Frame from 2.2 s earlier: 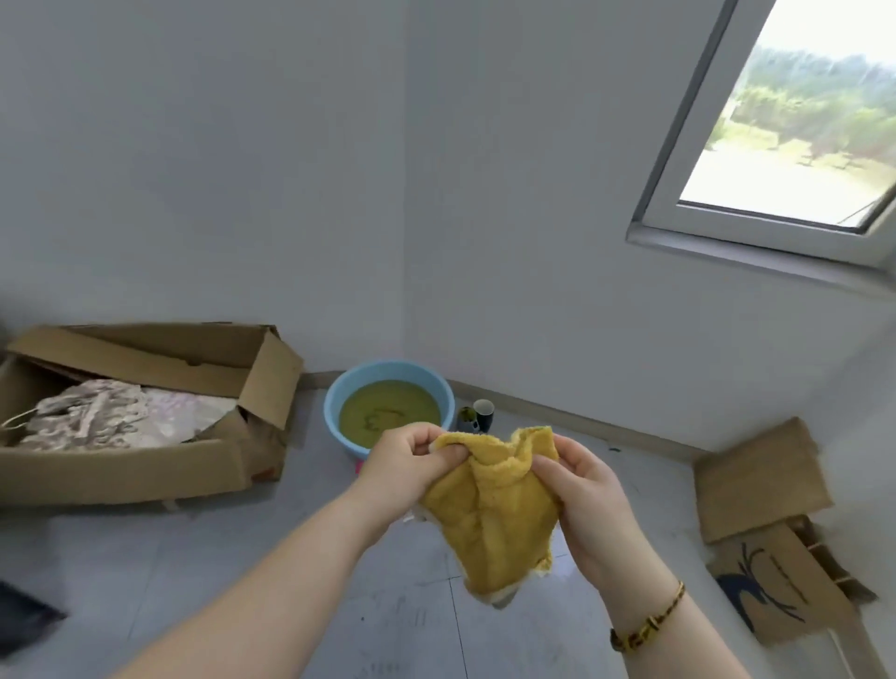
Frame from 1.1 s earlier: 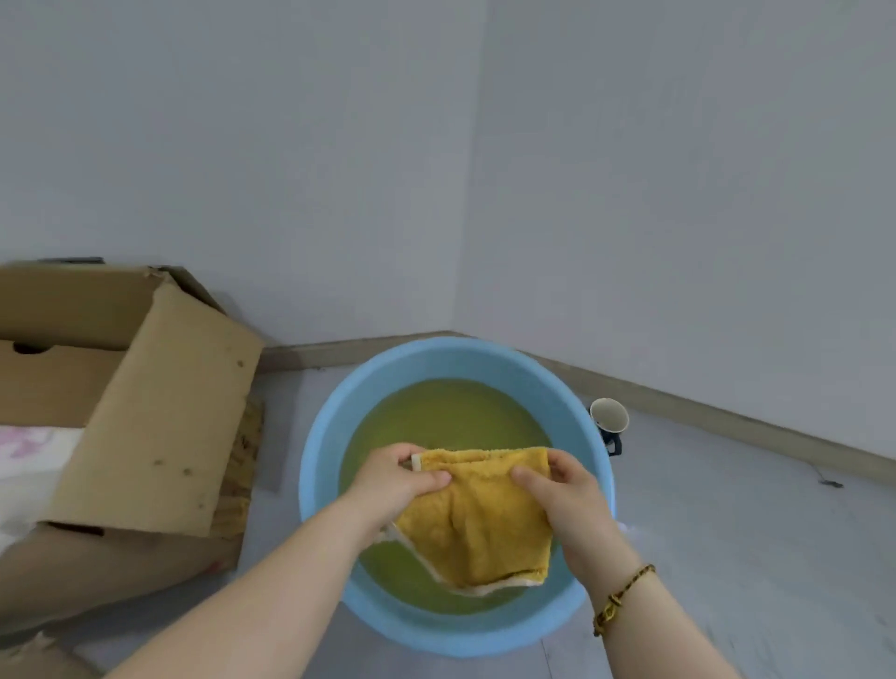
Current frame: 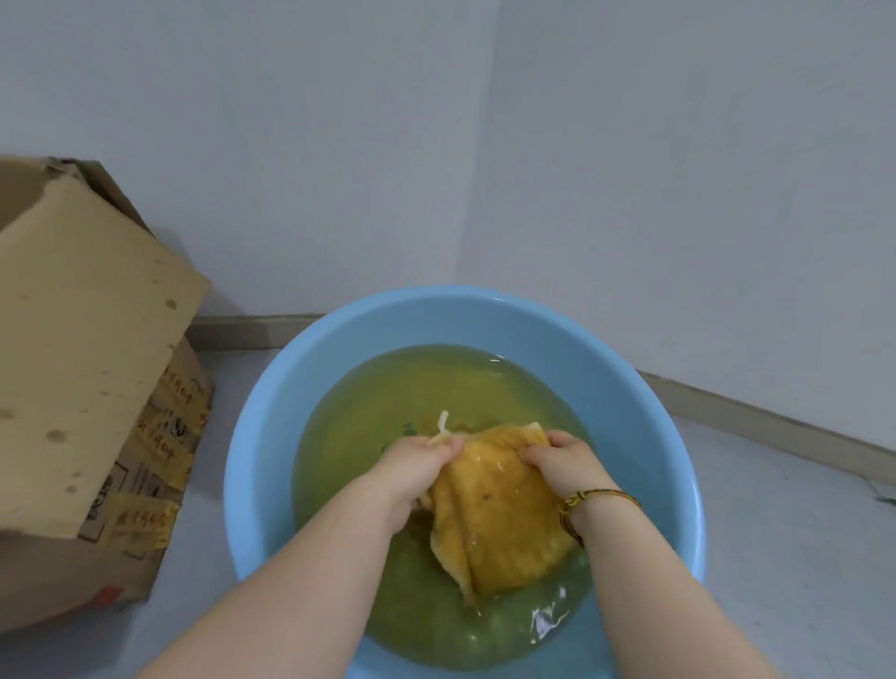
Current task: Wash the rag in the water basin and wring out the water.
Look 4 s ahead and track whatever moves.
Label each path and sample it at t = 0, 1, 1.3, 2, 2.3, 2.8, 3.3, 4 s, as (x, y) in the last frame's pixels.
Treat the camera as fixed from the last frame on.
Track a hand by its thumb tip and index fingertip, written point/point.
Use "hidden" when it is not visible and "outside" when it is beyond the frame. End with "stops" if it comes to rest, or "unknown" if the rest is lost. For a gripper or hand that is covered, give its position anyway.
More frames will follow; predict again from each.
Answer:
yellow rag: (493, 511) (442, 512) (449, 532) (465, 427) (465, 473) (486, 462) (480, 421) (473, 438)
left hand: (465, 434)/(467, 445) (459, 450)/(453, 461) (429, 452)/(405, 454) (427, 346)/(467, 370) (519, 426)/(508, 455) (462, 433)/(476, 420) (499, 461)/(478, 389) (469, 338)/(467, 382)
right hand: (517, 451)/(510, 445) (465, 452)/(478, 464) (471, 467)/(495, 472) (428, 480)/(511, 377) (494, 453)/(503, 434) (483, 473)/(489, 480) (529, 410)/(522, 419) (453, 450)/(468, 446)

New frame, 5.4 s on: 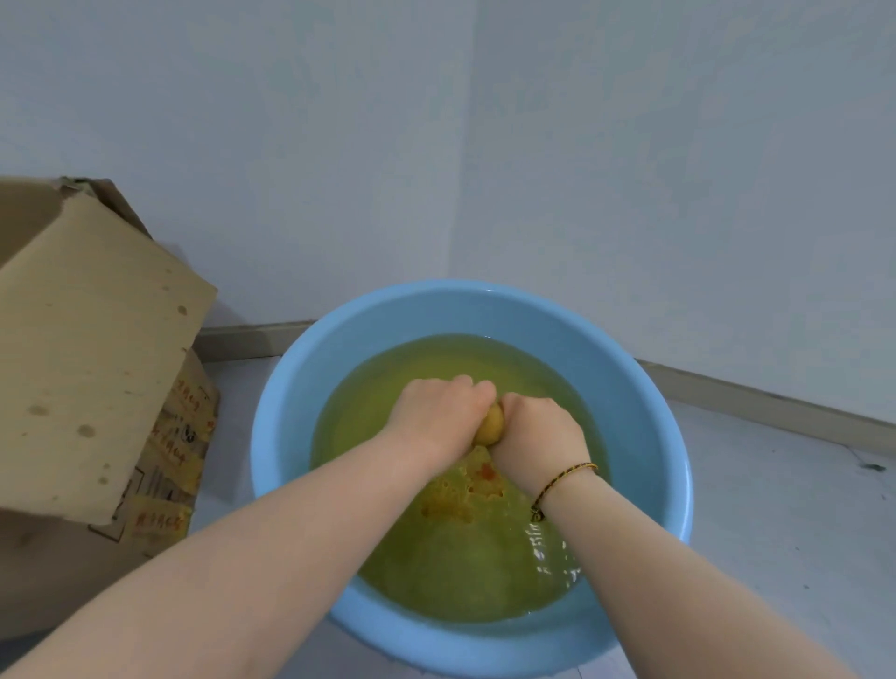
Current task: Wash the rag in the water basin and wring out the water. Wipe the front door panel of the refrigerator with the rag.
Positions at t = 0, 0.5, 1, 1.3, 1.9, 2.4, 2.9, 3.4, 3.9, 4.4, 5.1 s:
yellow rag: (489, 424) (496, 395) outside hidden hidden hidden hidden hidden hidden hidden hidden
left hand: (468, 402)/(478, 400) (496, 402)/(487, 371) outside unknown
right hand: (504, 421)/(505, 428) (502, 396)/(490, 374) outside unknown

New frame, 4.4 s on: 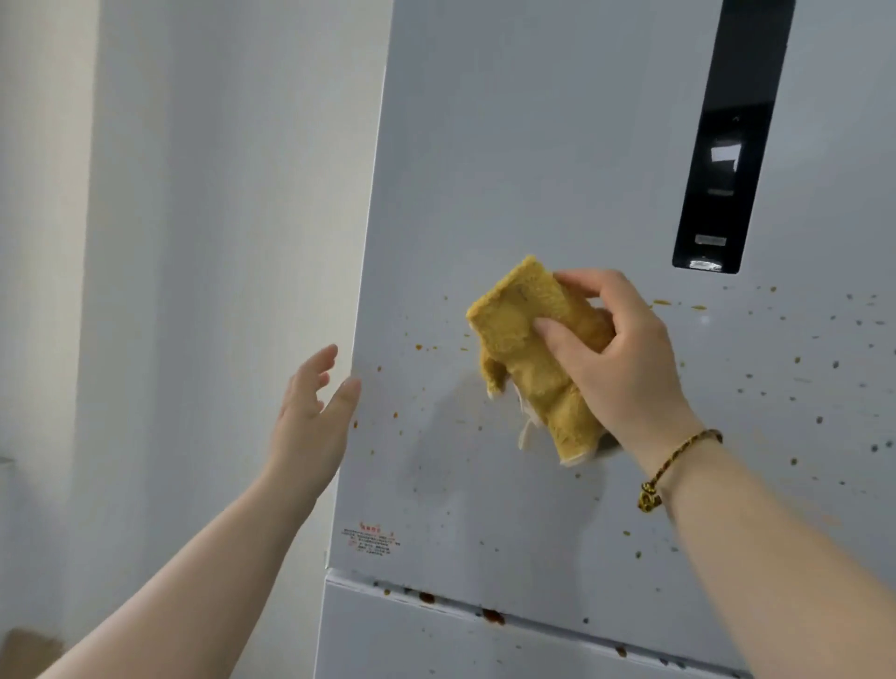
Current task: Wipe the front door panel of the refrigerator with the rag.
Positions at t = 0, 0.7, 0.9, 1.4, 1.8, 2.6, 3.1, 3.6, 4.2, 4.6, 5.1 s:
yellow rag: (539, 357) (397, 318) (393, 347) (399, 356) (373, 513) (498, 373) (548, 318) (578, 347) (648, 308) (602, 507) (631, 440)
left hand: (349, 370)/(337, 333) (320, 333)/(365, 338) (310, 336)/(368, 342) (310, 335)/(366, 342) (319, 346)/(362, 343) (356, 373)/(369, 338) (413, 403)/(396, 345) (516, 456)/(464, 383) (518, 460)/(467, 379) (517, 458)/(470, 386) (518, 466)/(466, 384)
right hand: (528, 314)/(538, 280) (371, 359)/(391, 291) (377, 374)/(368, 338) (395, 373)/(377, 352) (371, 521)/(358, 515) (491, 397)/(472, 361) (543, 339)/(527, 309) (585, 366)/(556, 339) (643, 333)/(629, 297) (599, 522)/(570, 491) (632, 458)/(605, 429)

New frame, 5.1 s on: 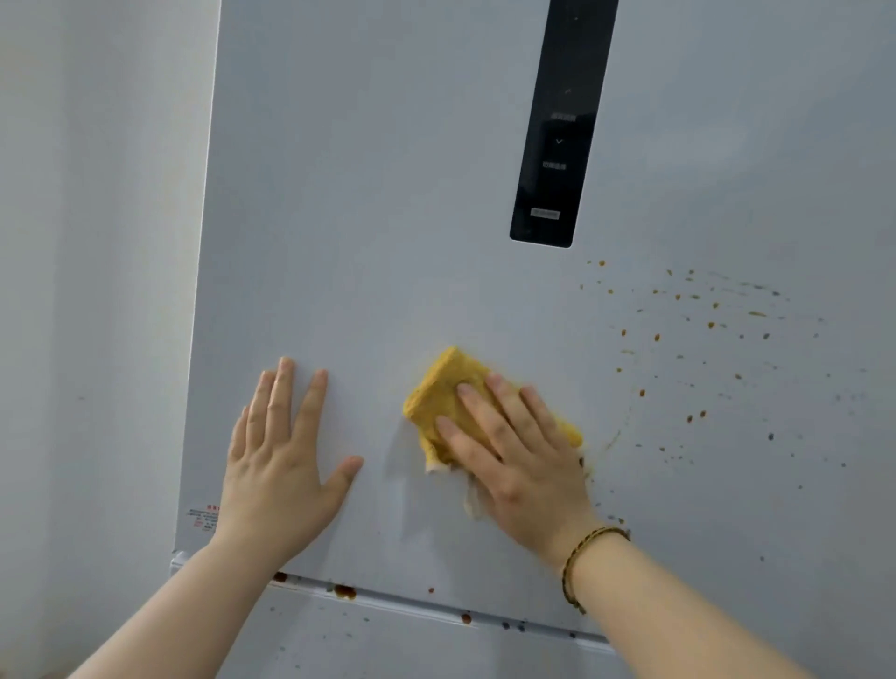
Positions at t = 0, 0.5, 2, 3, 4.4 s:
yellow rag: (469, 413) (576, 335) (822, 330) (813, 459) (509, 555)
left hand: (362, 442)/(315, 358) (494, 442)/(412, 346) (558, 443)/(502, 386) (539, 476)/(480, 386) (435, 474)/(419, 424)
right hand: (468, 431)/(444, 403) (567, 364)/(550, 325) (812, 360)/(811, 310) (799, 481)/(787, 441) (508, 572)/(482, 534)

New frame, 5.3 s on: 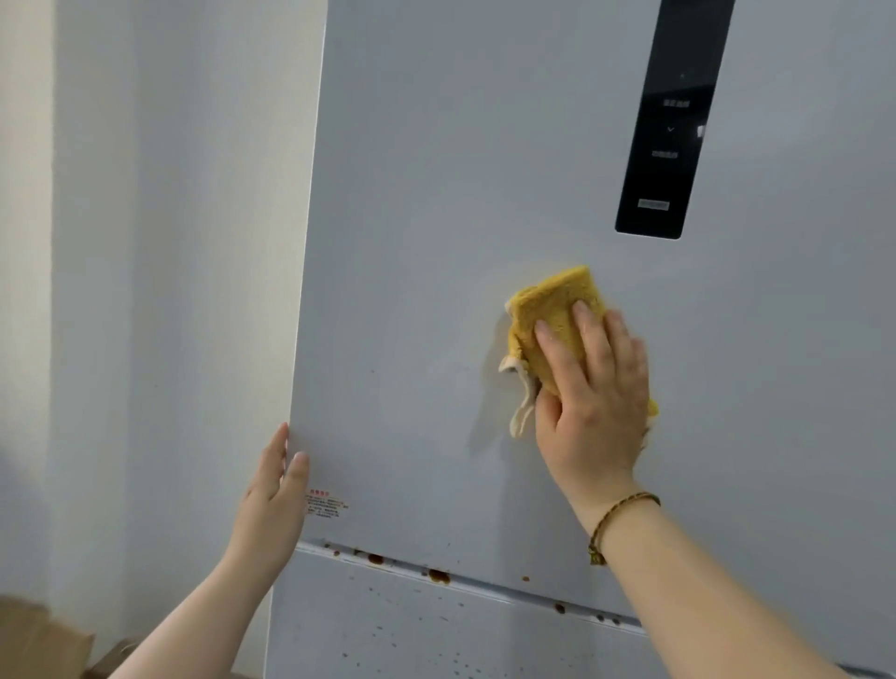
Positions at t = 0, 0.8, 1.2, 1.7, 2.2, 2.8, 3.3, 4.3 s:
yellow rag: (560, 336) (358, 527) (526, 523) (830, 321) outside outside (715, 558) (483, 589)
gray middle refrigerator door: (504, 640) (504, 640) (504, 640) (504, 640) (504, 640) (504, 640) (504, 640) outside
left hand: (303, 447)/(292, 411) (260, 435)/(293, 415) (344, 446)/(339, 395) (722, 444)/(663, 396) (723, 436)/(644, 391) (635, 459)/(575, 416) (418, 583)/(397, 531) (285, 539)/(303, 522)
right hand: (551, 363)/(547, 317) (357, 536)/(337, 519) (526, 524)/(503, 514) (833, 356)/(820, 304) outside outside (725, 572)/(682, 537) (495, 617)/(457, 583)

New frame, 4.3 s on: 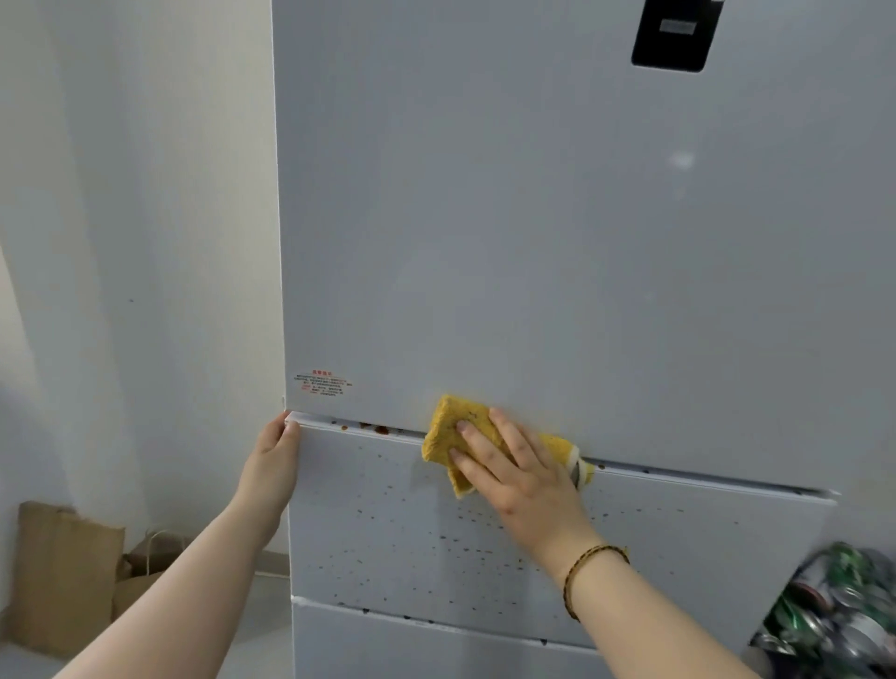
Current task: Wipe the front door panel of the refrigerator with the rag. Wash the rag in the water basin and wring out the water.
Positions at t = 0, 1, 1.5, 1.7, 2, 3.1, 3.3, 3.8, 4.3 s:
yellow rag: (483, 445) (453, 465) (299, 478) (446, 469) (587, 492) (645, 504) (628, 502) (472, 517) outside
gray middle refrigerator door: (525, 553) (486, 621) (481, 617) (489, 602) (501, 588) (518, 538) stops
left hand: (294, 415)/(309, 402) (241, 488)/(259, 483) (238, 500)/(260, 497) (244, 480)/(264, 468) (410, 503)/(401, 478) (330, 463)/(288, 417) (327, 466)/(288, 412) (360, 484)/(374, 481) (121, 635)/(167, 598)
right hand: (495, 465)/(459, 442) (458, 447)/(448, 406) (268, 519)/(269, 496) (420, 509)/(413, 472) (580, 512)/(566, 464) (634, 509)/(630, 475) (618, 509)/(617, 476) (469, 493)/(464, 455) (208, 619)/(180, 620)

